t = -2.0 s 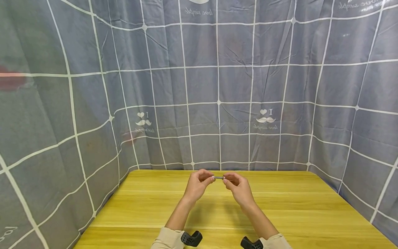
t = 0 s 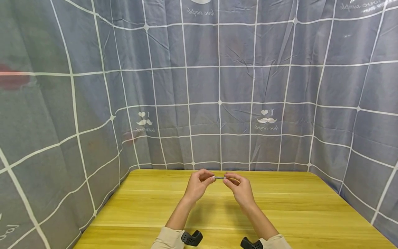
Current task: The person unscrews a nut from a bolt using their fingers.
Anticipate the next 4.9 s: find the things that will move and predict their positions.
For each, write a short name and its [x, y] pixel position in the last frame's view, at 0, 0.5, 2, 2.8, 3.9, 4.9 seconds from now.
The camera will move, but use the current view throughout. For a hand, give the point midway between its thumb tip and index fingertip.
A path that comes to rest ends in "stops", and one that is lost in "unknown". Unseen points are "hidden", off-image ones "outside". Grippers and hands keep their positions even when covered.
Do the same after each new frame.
small silver nut: [225, 178] [224, 178] [226, 178] [225, 179] [226, 178] [236, 182]
right hand: [222, 178] [221, 179] [221, 179] [222, 179] [222, 178] [231, 182]

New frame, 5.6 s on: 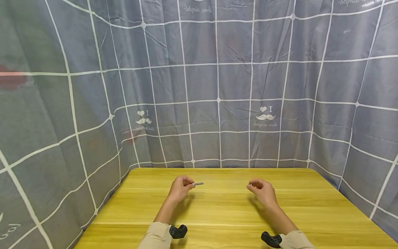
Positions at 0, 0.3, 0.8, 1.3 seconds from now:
silver metal bolt: [198, 184] [197, 190] [196, 194] [196, 195]
small silver nut: [250, 185] [254, 188] [259, 193] [260, 196]
left hand: [192, 186] [191, 191] [190, 195] [190, 196]
right hand: [247, 185] [251, 189] [256, 194] [257, 198]

